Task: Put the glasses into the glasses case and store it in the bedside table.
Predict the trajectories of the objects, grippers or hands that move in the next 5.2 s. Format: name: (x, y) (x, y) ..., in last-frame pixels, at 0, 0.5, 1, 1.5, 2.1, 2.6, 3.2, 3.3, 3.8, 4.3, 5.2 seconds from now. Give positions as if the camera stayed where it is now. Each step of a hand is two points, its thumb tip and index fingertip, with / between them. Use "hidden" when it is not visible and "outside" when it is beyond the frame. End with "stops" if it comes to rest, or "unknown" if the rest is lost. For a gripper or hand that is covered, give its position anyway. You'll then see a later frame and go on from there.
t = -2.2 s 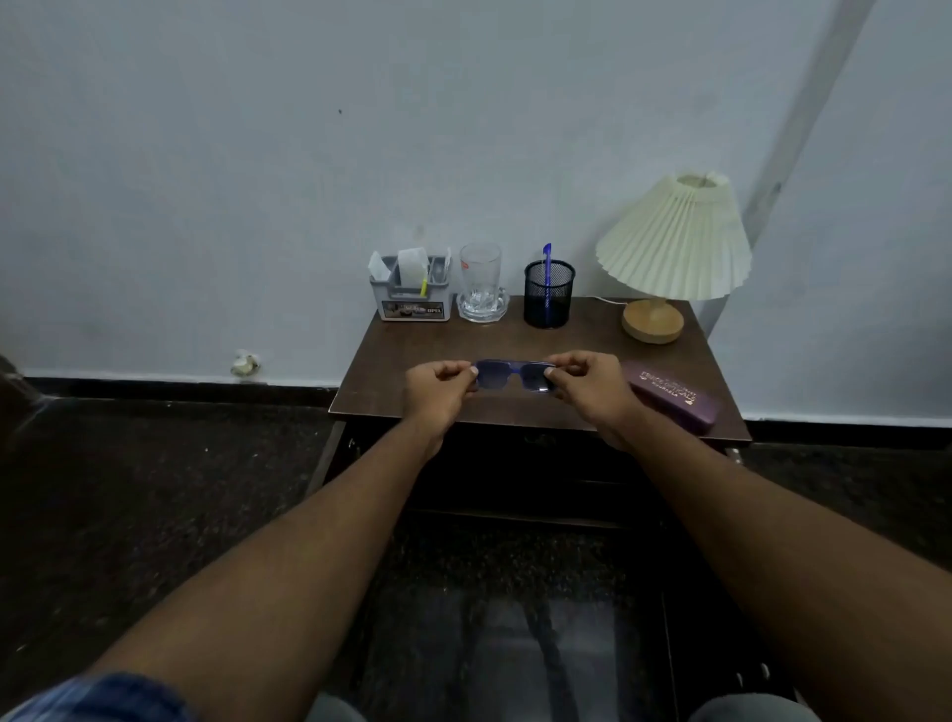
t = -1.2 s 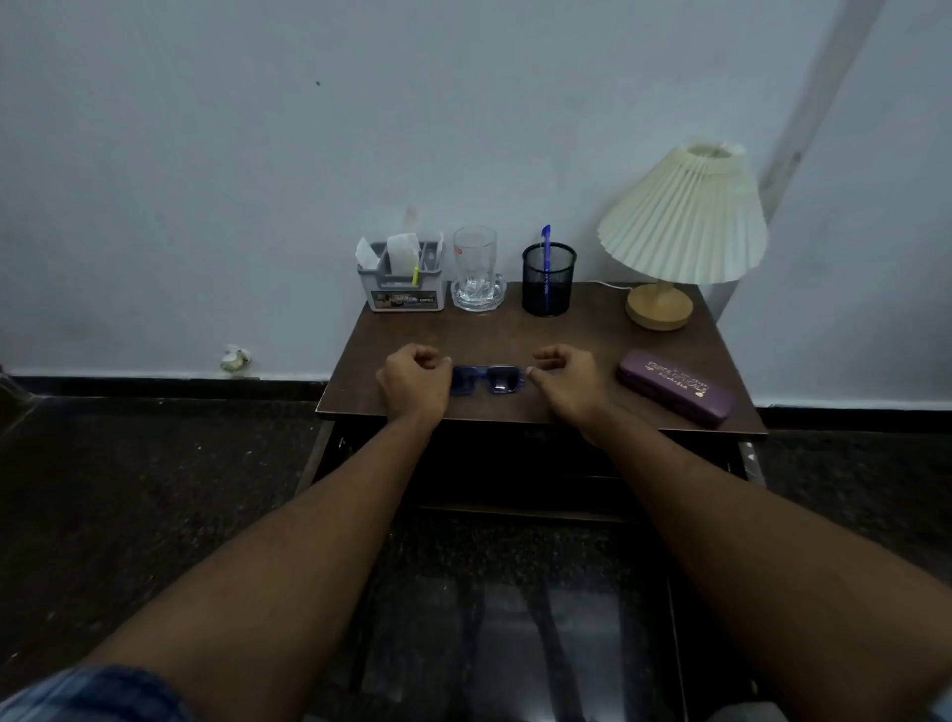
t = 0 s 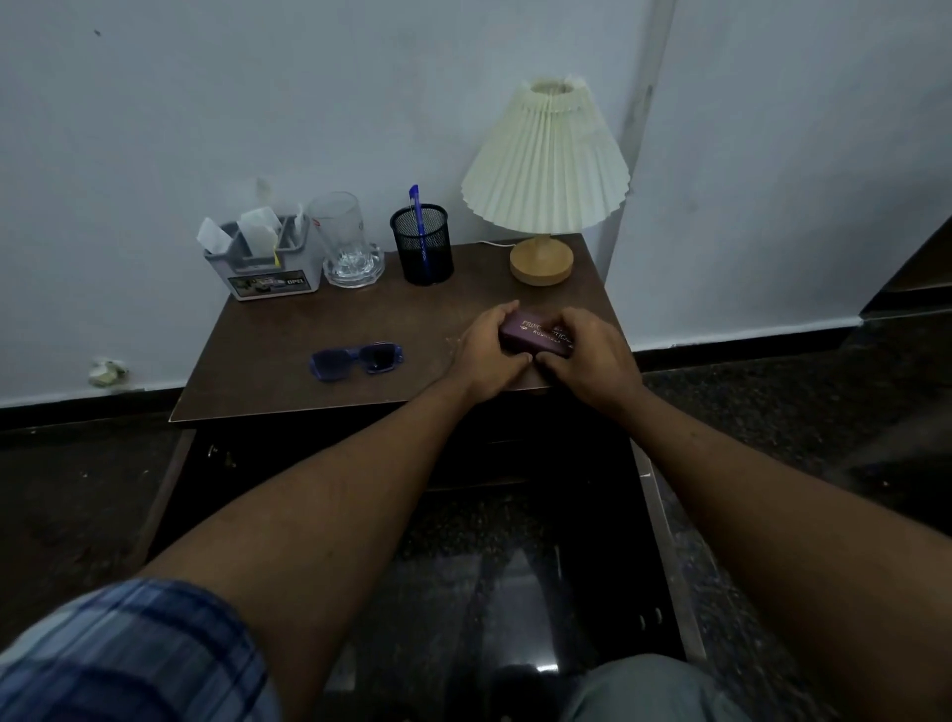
blue-framed glasses: (357, 360) (357, 360) (357, 360) (357, 360) (350, 361) (357, 359) (355, 325) (360, 343) (400, 372) (408, 362) hidden
purple glasses case: (538, 336) (496, 355) (373, 388) (354, 425) (351, 433) (357, 433) (364, 392) (363, 385) (388, 358) (401, 355) (406, 353)
left hand: (527, 358)/(509, 303) (504, 382)/(476, 341) (376, 421)/(367, 379) (342, 478)/(304, 378) (337, 477)/(301, 395) (343, 477)/(306, 395) (354, 436)/(307, 352) (354, 430)/(307, 343) (382, 421)/(334, 316) (384, 404)/(346, 325) (369, 356)/(366, 324)
right hand: (541, 360)/(550, 329) (511, 379)/(503, 343) (394, 409)/(379, 372) (360, 381)/(355, 379) (349, 363)/(350, 354) (355, 365)/(355, 355) (350, 335)/(354, 327) (355, 349)/(363, 340) (397, 378)/(394, 353) (446, 300)/(473, 285) (444, 333)/(451, 315)

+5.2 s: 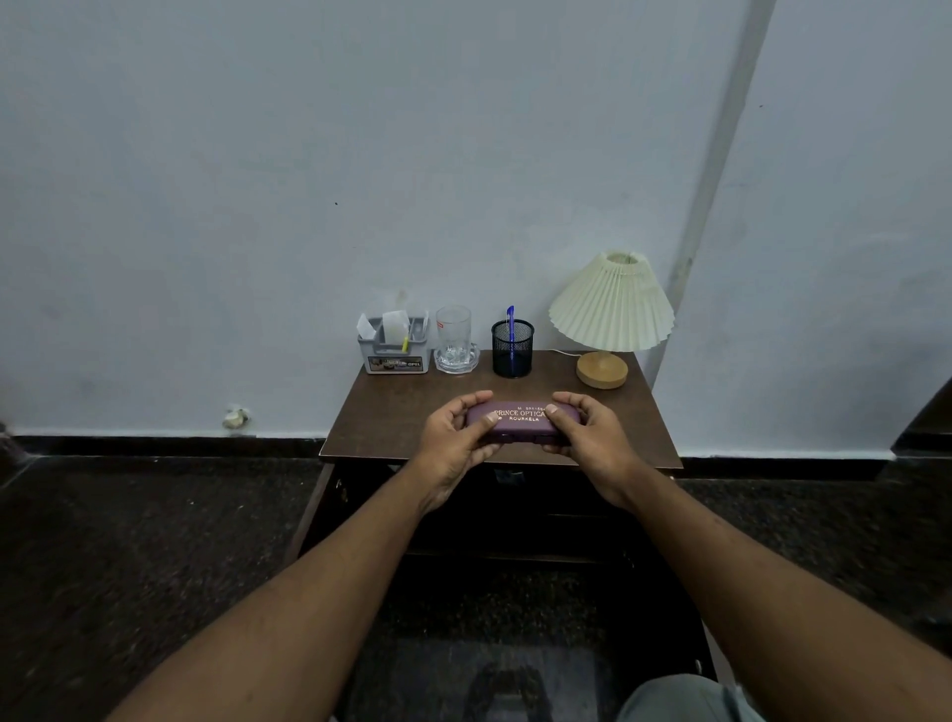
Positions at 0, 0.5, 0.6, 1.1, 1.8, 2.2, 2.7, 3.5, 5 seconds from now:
purple glasses case: (519, 420) (528, 422) (528, 424) (534, 443) (572, 508) (575, 495) hidden hidden (571, 484)
brown wooden cabinet door: (323, 518) (323, 518) (323, 518) (323, 518) (323, 518) (323, 518) (323, 518) (323, 518) (363, 598)
brown wooden cabinet door: (669, 603) (669, 603) (669, 603) (669, 603) (669, 603) (669, 603) (669, 603) (669, 603) (624, 607)
left hand: (498, 418)/(494, 398) (500, 409)/(500, 410) (497, 405)/(500, 416) (505, 424)/(504, 432) (538, 505)/(532, 499) (544, 499)/(540, 499) (544, 496)/(542, 495) (475, 527)/(484, 524) (349, 630)/(354, 638)
right hand: (548, 409)/(550, 399) (555, 398)/(556, 409) (555, 395)/(557, 412) (563, 417)/(560, 436) (595, 508)/(610, 502) (604, 496)/(611, 495) (606, 486)/(610, 479) (601, 517)/(605, 509) (626, 650)/(625, 660)

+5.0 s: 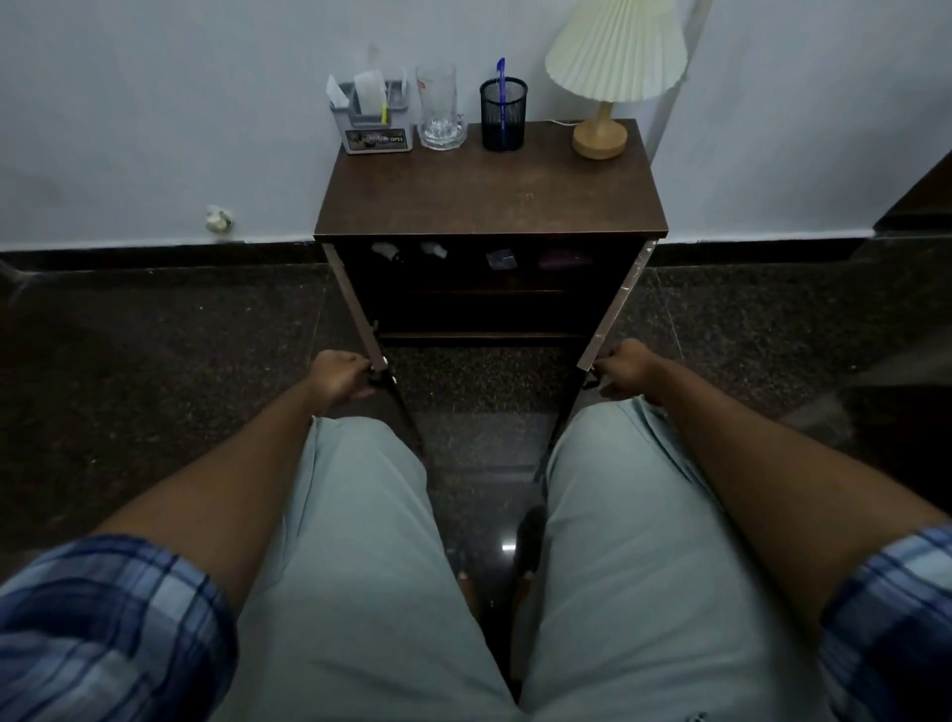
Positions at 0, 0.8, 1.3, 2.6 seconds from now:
brown wooden cabinet door: (376, 350) (403, 313) (410, 299) (410, 287)
brown wooden cabinet door: (598, 350) (579, 310) (572, 294) (567, 288)
left hand: (368, 368)/(374, 372) (437, 323)/(436, 331) (458, 291)/(457, 302) (465, 261)/(467, 284)
right hand: (596, 368)/(595, 378) (539, 326)/(541, 336) (514, 296)/(519, 310) (503, 256)/(511, 274)

